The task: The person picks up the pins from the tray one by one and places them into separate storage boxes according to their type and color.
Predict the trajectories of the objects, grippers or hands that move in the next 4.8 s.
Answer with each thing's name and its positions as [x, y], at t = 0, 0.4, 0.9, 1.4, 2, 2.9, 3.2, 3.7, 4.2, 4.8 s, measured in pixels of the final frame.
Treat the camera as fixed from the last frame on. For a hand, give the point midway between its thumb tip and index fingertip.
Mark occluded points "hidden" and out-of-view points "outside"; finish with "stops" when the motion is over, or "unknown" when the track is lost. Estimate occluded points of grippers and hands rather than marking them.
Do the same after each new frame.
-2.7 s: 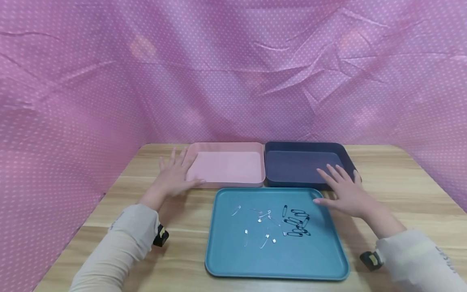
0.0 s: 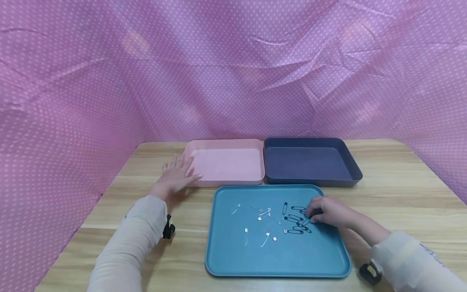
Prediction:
black safety pin: [306, 220] [308, 219] [310, 217] [310, 216] [305, 211] [290, 193] [285, 187] [277, 177] [267, 167] [255, 158]
right hand: [304, 219] [306, 219] [307, 219] [308, 218] [306, 214] [291, 193] [286, 186] [279, 176] [268, 168] [256, 160]

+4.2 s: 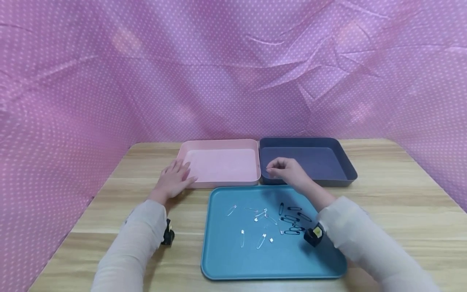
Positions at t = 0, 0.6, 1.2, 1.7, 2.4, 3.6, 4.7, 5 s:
black safety pin: [263, 169] [251, 159] [237, 160] [229, 165] [227, 168] stops
right hand: [264, 170] [252, 161] [238, 162] [230, 166] [227, 169] [233, 163] [252, 169] [260, 175]

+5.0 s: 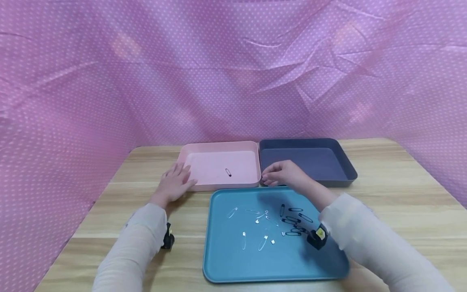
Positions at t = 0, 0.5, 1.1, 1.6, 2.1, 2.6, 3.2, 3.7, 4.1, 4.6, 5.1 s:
black safety pin: [306, 217] [306, 217] [306, 217] [306, 217] [306, 217] [306, 218] [304, 217] [302, 213] [296, 207] [282, 191] [270, 180]
right hand: [259, 176] [272, 187] [288, 198] [296, 204] [301, 212] [303, 216] [303, 217] [302, 214] [295, 207] [282, 193] [270, 183]

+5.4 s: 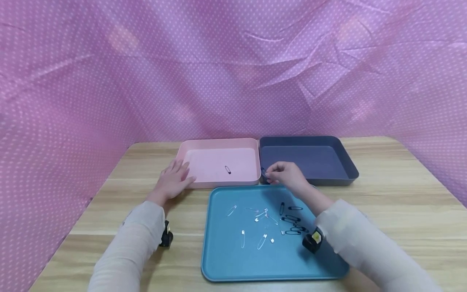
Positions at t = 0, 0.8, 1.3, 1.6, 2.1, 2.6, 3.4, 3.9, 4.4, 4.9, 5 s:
black safety pin: [265, 171] [246, 163] [235, 162] [234, 163] [231, 166] [230, 168] stops
right hand: [263, 174] [245, 165] [235, 165] [234, 164] [231, 168] [230, 168] [240, 165] [248, 172] [261, 178] [272, 185] [274, 187]

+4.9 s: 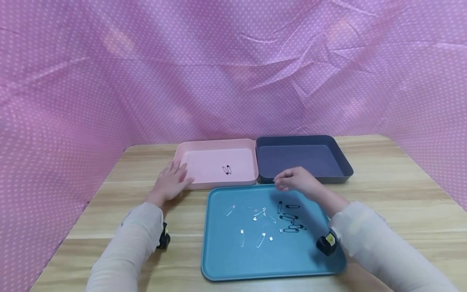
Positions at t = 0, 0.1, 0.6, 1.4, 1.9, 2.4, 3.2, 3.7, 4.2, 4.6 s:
black safety pin: [293, 206] [293, 206] [293, 206] [293, 206] [292, 207] [291, 206] [272, 195] [260, 184] [252, 169] [243, 164]
right hand: [272, 182] [274, 184] [284, 192] [289, 202] [289, 206] [289, 205] [271, 194] [258, 184] [249, 171] [242, 166]

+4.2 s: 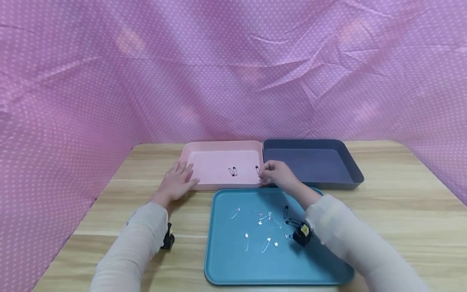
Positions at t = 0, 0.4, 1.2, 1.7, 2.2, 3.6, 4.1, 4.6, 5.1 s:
black safety pin: [258, 170] [250, 165] [238, 163] [234, 167] stops
right hand: [256, 172] [248, 167] [238, 165] [235, 168] [235, 166] [258, 166] [266, 177] [276, 187] [284, 198]

